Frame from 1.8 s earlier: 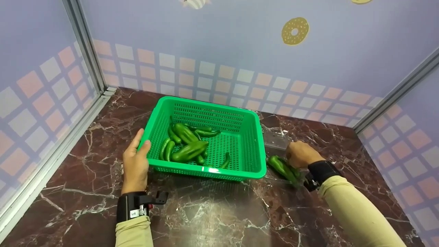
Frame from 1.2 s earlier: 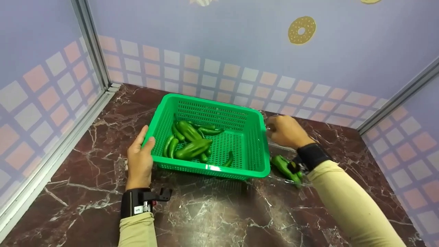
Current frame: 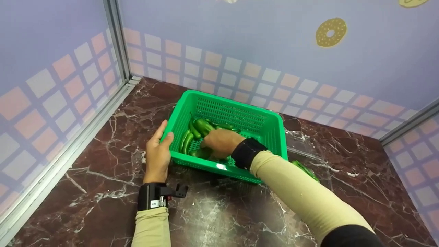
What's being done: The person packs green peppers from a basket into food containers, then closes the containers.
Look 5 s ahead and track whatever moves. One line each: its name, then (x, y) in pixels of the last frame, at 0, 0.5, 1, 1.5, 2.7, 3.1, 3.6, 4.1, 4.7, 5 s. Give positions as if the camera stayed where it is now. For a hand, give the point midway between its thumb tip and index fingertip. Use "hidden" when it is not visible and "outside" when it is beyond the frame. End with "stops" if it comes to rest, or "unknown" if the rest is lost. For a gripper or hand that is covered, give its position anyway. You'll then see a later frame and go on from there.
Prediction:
large green pepper: (204, 152) (204, 152) (212, 143) (219, 138) (234, 132) (243, 131) (253, 130) (259, 130) (267, 130) (269, 130)
right hand: (206, 153) (208, 155) (212, 146) (221, 143) (236, 138) (246, 139) (254, 137) (262, 137) (269, 138) (274, 138)

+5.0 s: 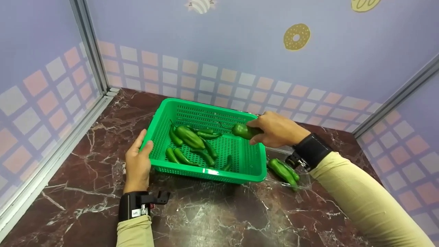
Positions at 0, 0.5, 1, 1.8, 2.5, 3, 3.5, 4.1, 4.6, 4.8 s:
large green pepper: (246, 131) (251, 130) (254, 130) (259, 132) (264, 131) (269, 132) (275, 132) (280, 134) (283, 136) (284, 139)
right hand: (250, 139) (255, 138) (258, 138) (263, 139) (266, 140) (274, 139) (276, 140) (283, 142) (285, 144) (285, 146)

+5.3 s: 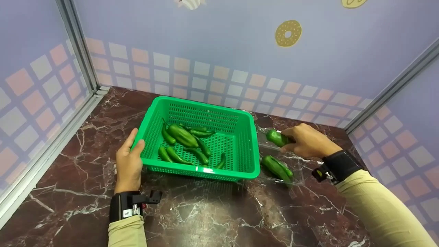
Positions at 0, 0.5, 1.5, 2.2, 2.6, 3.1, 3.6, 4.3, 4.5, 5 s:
large green pepper: (278, 139) (280, 140) (282, 143) (281, 146) (280, 148) (278, 150) (277, 152) (275, 154) stops
right hand: (282, 147) (282, 148) (285, 150) (285, 154) (283, 155) (282, 157) (282, 158) (280, 160) stops

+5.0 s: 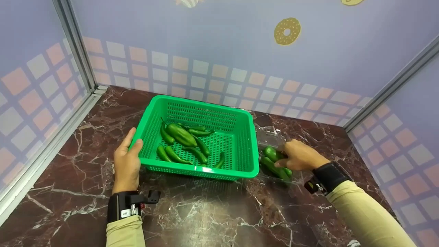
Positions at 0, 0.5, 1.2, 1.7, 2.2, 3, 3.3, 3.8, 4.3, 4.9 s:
large green pepper: (274, 155) (273, 157) (272, 161) stops
right hand: (277, 162) (276, 164) (275, 166) (275, 168) (274, 170) stops

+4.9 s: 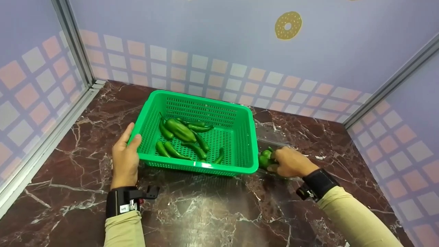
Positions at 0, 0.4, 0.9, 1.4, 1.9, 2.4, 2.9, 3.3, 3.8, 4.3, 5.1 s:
right hand: (271, 166) (270, 166) (270, 168) (267, 158) (268, 160) (268, 160) (267, 156) (267, 154) (271, 151) (267, 143) (249, 122)

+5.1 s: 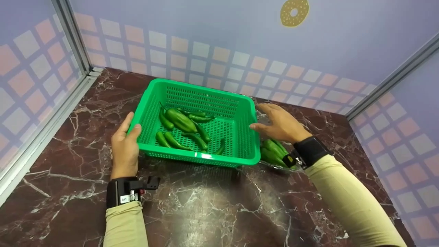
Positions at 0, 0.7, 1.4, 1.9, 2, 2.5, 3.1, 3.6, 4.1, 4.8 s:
right hand: (251, 113) (222, 112) (205, 118) (196, 119) (196, 119) (204, 125) (204, 128) (206, 126) (208, 125) (207, 123)

